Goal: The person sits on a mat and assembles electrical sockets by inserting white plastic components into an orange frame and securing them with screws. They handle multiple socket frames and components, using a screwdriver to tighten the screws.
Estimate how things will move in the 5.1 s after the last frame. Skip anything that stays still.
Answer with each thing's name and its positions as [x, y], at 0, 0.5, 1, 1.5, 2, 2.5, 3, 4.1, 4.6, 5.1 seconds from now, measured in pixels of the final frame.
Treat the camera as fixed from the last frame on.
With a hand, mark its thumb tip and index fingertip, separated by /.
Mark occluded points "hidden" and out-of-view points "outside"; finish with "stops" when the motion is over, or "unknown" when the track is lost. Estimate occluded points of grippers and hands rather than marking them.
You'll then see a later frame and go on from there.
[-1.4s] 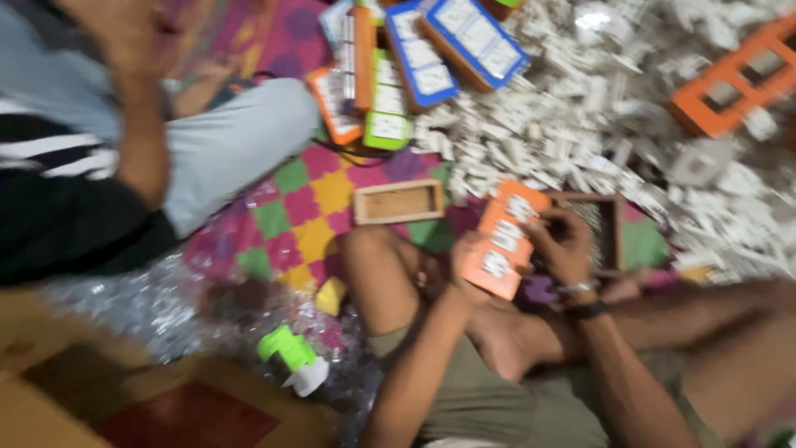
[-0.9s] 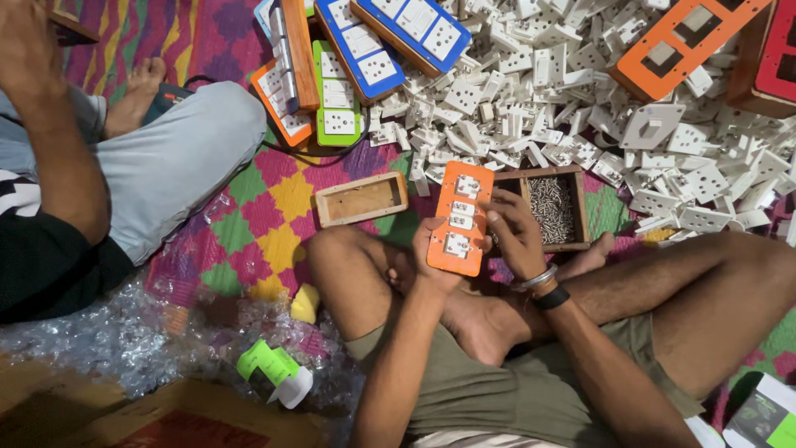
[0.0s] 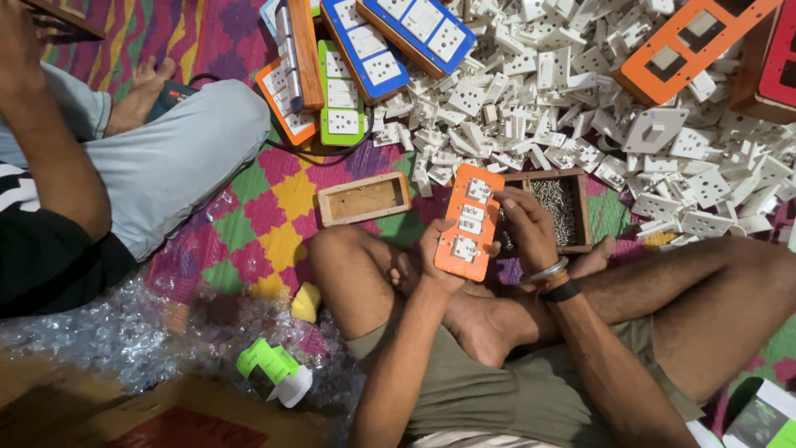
orange faceplate with white sockets: [470, 221] [461, 211] [480, 218] [498, 236] [497, 238] [495, 236] [497, 237] [464, 220] [482, 229] [492, 237]
left hand: [447, 222]/[478, 203] [443, 212]/[466, 195] [463, 218]/[491, 206] [490, 242]/[499, 204] [493, 243]/[501, 205] [491, 241]/[499, 205] [492, 243]/[500, 205] [463, 228]/[453, 188] [478, 237]/[480, 194] [489, 247]/[496, 203]
right hand: [515, 204]/[504, 202] [492, 223]/[496, 217] [524, 201]/[529, 194] [524, 207]/[522, 203] [524, 206]/[523, 200] [518, 208]/[521, 203] [527, 199]/[525, 198] [486, 231]/[486, 230] [515, 210]/[516, 202] [518, 210]/[515, 205]

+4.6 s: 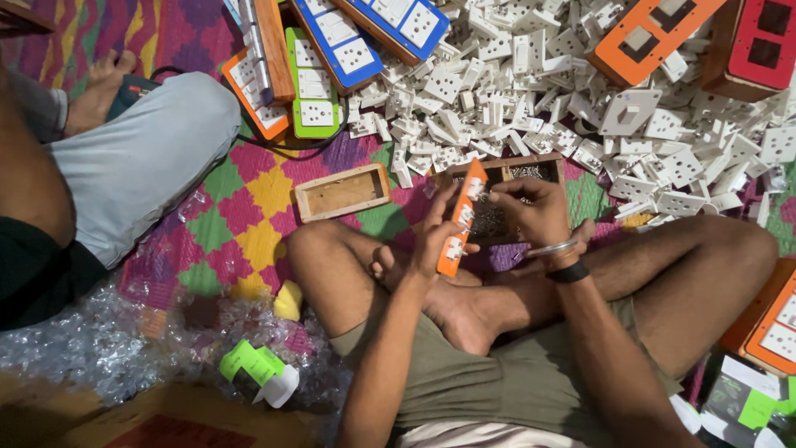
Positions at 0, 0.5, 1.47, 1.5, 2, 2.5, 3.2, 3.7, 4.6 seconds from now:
orange faceplate with white sockets: [463, 218] [473, 226] [470, 225] [470, 225] [478, 227] [480, 230] [475, 208] [349, 184] outside
small rectangular wooden box: [342, 192] [342, 192] [342, 192] [342, 192] [342, 192] [342, 192] [342, 192] [351, 194] outside
left hand: [459, 226]/[459, 183] [470, 236]/[475, 191] [468, 234]/[473, 191] [468, 234]/[474, 191] [474, 238]/[481, 194] [476, 241]/[484, 196] [483, 227]/[471, 182] [346, 214]/[353, 153] outside
right hand: [494, 198]/[496, 189] [498, 197]/[495, 193] [487, 198]/[493, 193] [487, 199]/[493, 194] [501, 188]/[511, 186] [501, 193]/[514, 190] [519, 179]/[523, 175] [502, 182]/[511, 172] [507, 191]/[513, 184]

